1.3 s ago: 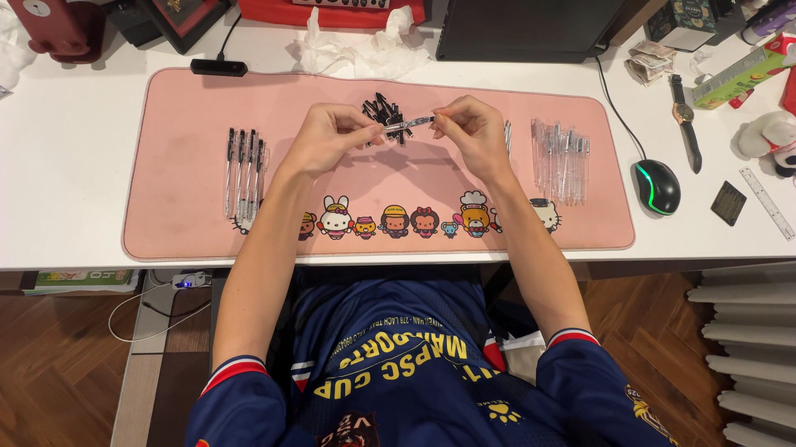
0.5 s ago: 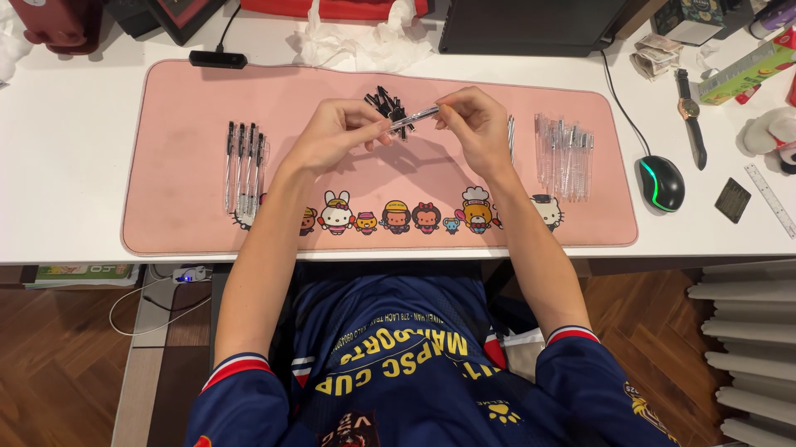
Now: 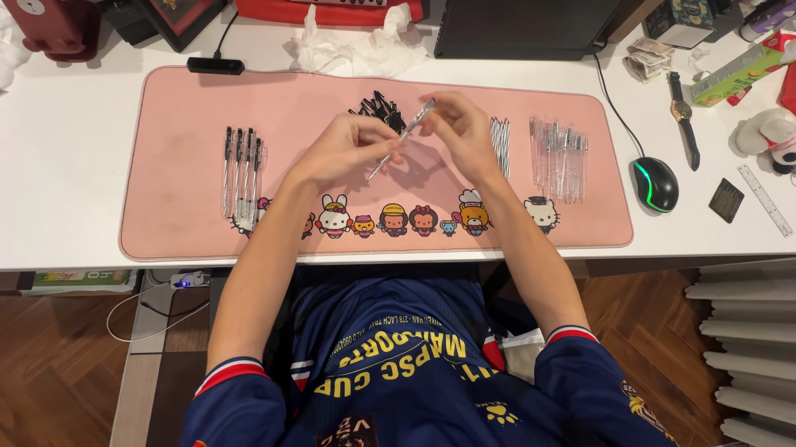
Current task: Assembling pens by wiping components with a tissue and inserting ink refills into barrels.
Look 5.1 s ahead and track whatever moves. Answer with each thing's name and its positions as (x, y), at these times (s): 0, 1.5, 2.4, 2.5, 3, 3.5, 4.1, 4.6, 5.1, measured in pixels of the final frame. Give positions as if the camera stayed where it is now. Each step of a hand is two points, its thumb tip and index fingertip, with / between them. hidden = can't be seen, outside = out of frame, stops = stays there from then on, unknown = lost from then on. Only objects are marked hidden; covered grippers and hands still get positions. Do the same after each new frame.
clear pen with black cap: (402, 139) (407, 133) (412, 136) (412, 136) (414, 133) (415, 127) (401, 104) (406, 109) (404, 111)
left hand: (399, 152)/(409, 146) (404, 143)/(408, 144) (409, 152)/(412, 161) (408, 153)/(413, 159) (409, 152)/(409, 160) (404, 147)/(407, 150) (377, 106)/(376, 104) (379, 113)/(380, 106) (382, 115)/(382, 110)
right hand: (427, 115)/(422, 97) (404, 130)/(426, 74) (414, 119)/(425, 77) (418, 114)/(424, 76) (419, 115)/(432, 75) (446, 98)/(435, 84) (459, 93)/(446, 93) (464, 100)/(431, 96) (461, 100)/(432, 97)

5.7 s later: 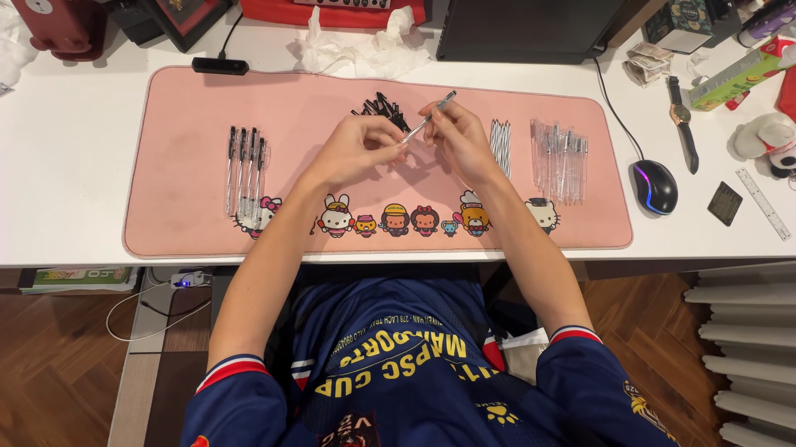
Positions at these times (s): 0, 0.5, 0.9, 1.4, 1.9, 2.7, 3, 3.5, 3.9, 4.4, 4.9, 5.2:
clear pen with black cap: (419, 127) (422, 125) (418, 119) (417, 116) (415, 118) (386, 100) (382, 104) (409, 126) (405, 105) (406, 111) (389, 107) (383, 120)
left hand: (401, 154)/(411, 143) (402, 155)/(410, 141) (398, 146)/(406, 134) (399, 138)/(401, 136) (401, 141)/(400, 140) (378, 104)/(377, 91) (390, 106)/(397, 104) (403, 137)/(410, 122) (375, 100)/(374, 101) (372, 93)/(368, 120) (393, 124)/(397, 93) (386, 115)/(396, 133)
right hand: (435, 112)/(422, 110) (435, 111)/(422, 113) (444, 103)/(430, 92) (446, 102)/(447, 74) (441, 105)/(446, 76) (432, 114)/(434, 109) (405, 153)/(409, 142) (439, 110)/(435, 110) (450, 103)/(444, 100) (449, 103)/(446, 113) (437, 115)/(434, 119) (428, 126)/(410, 128)

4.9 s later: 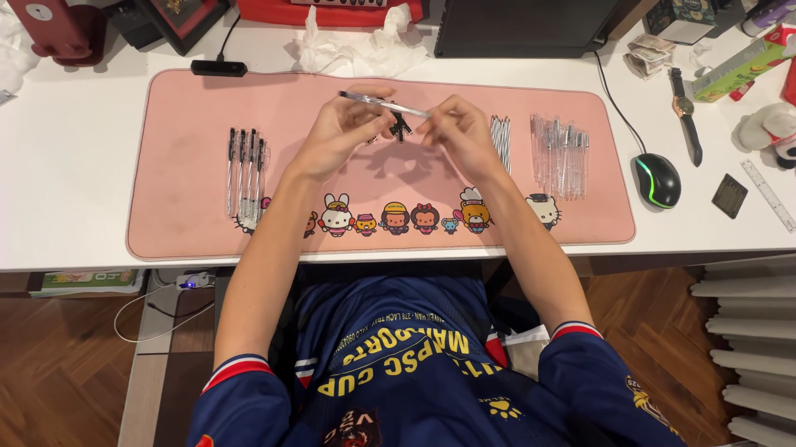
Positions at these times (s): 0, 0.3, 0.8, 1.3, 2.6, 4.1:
clear pen with black cap: (384, 104) (380, 118) (393, 149) (405, 106) (387, 154) (382, 112)
left hand: (389, 121)/(392, 90) (382, 113)/(392, 130) (399, 141)/(397, 168) (366, 106)/(383, 98) (397, 130)/(397, 157) (379, 115)/(378, 104)
right hand: (433, 112)/(431, 116) (424, 123)/(407, 126) (423, 127)/(418, 113) (452, 97)/(450, 111) (416, 133)/(407, 105) (429, 124)/(432, 127)

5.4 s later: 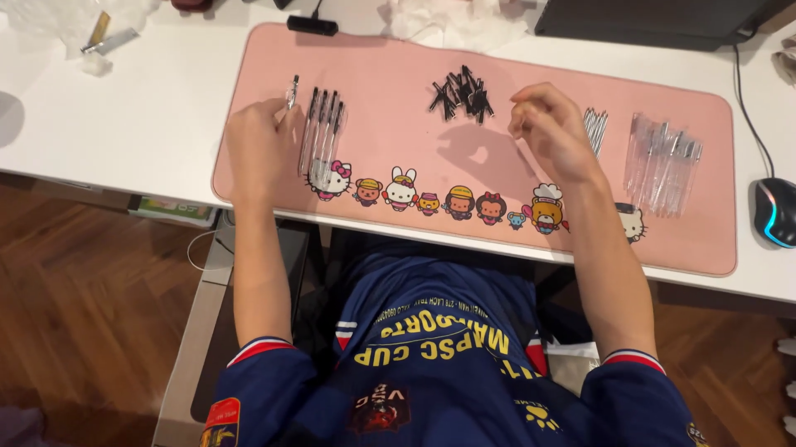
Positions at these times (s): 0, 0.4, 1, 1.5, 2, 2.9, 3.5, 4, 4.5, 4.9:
clear pen with black cap: (289, 109) (307, 132) stops
clear empty pen barrel: hidden hidden hidden hidden (687, 180) (760, 175) (561, 97) (481, 77) (404, 31) (397, 40)
crumpled white tissue: (429, 17) (429, 17) (429, 17) (429, 17) (429, 17) (429, 17) (429, 17) (429, 17) (429, 17) (406, 11)
left hand: (294, 112)/(288, 108) (297, 114)/(295, 132) (330, 114)/(326, 105) (476, 115)/(458, 125) (472, 129)/(469, 130) (471, 123)/(463, 127) (489, 83)/(496, 93) (464, 76)/(469, 71) (410, 36)/(418, 40) (393, 37)/(399, 44)
right hand: (528, 110)/(518, 96) (526, 109)/(517, 101) (534, 131)/(533, 120) (718, 155)/(719, 172) (683, 184)/(691, 193) (740, 187)/(751, 199) (557, 104)/(546, 95) (494, 106)/(485, 102) (462, 39)/(446, 54) (404, 37)/(411, 52)

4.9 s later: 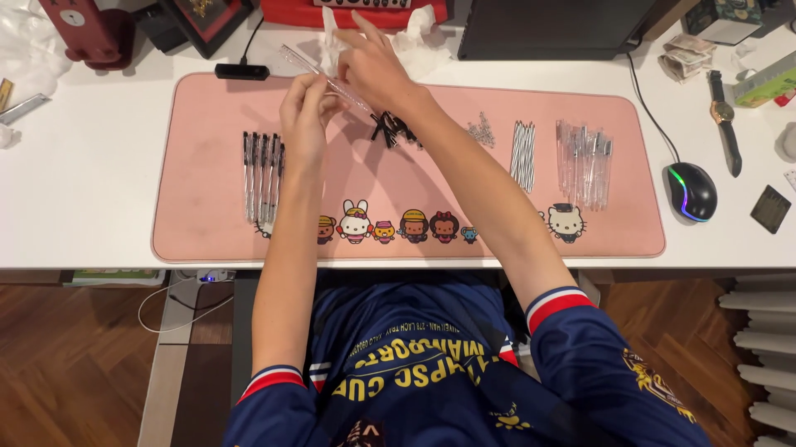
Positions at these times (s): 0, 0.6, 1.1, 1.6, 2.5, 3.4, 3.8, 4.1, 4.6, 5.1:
clear empty pen barrel: (328, 81) (353, 86) (395, 102) (387, 92) (399, 109) (400, 118) (390, 111) (375, 106) (376, 88) (375, 110)
crumpled white tissue: (336, 50) (386, 17) (426, 78) (400, 111) (403, 117) (403, 138) (403, 143) (403, 148) (406, 146) (421, 128)
left hand: (324, 79)/(331, 84) (356, 87)/(360, 95) (396, 107)/(400, 114) (388, 103)/(396, 104) (413, 137)/(411, 125) (392, 102)/(393, 98) (365, 89)/(371, 84) (344, 81)/(352, 78) (381, 98)/(400, 98) (382, 102)/(385, 107)
right hand: (338, 74)/(346, 87) (423, 13)/outside (452, 84)/(454, 56) (412, 115)/(400, 91) (411, 110)/(404, 107) (405, 122)/(399, 124) (405, 129)/(399, 132) (403, 129)/(404, 144) (403, 125)/(398, 142) (415, 113)/(428, 111)

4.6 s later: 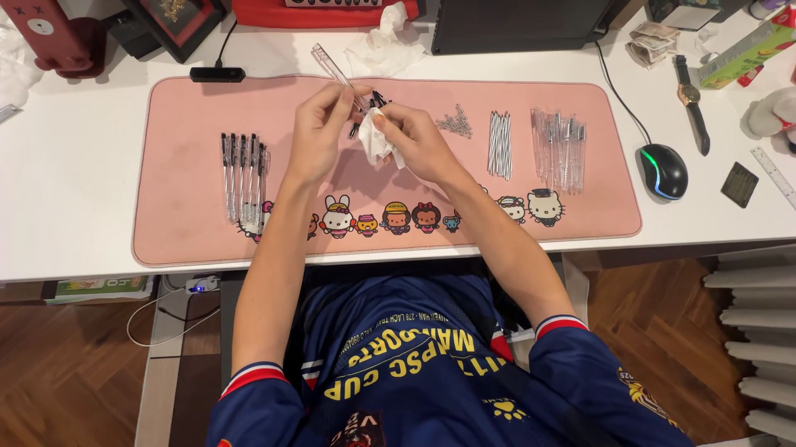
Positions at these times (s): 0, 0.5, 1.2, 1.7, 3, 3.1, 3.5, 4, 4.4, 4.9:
clear empty pen barrel: (345, 82) (345, 104) (375, 100) (388, 110) (389, 131) (389, 129) (386, 109) (388, 119) stops
crumpled white tissue: (378, 138) (392, 120) (391, 94) (376, 102) (395, 87) (401, 85) (415, 70) (391, 95) (383, 99) (401, 85)
left hand: (350, 91)/(369, 92) (351, 95)/(355, 101) (374, 106)/(375, 122) (382, 119)/(394, 118) (388, 122)/(398, 143) (388, 121)/(397, 142) (382, 119)/(385, 128) (389, 126)/(387, 136) (382, 128)/(391, 130) (385, 123)/(396, 141)
right hand: (374, 117)/(371, 135) (385, 106)/(398, 103) (411, 87)/(391, 68) (393, 101)/(378, 91) (415, 82)/(408, 78) (418, 81)/(410, 75) (432, 75)/(419, 70) (400, 96)/(400, 81) (393, 104)/(393, 96) (414, 87)/(409, 79)

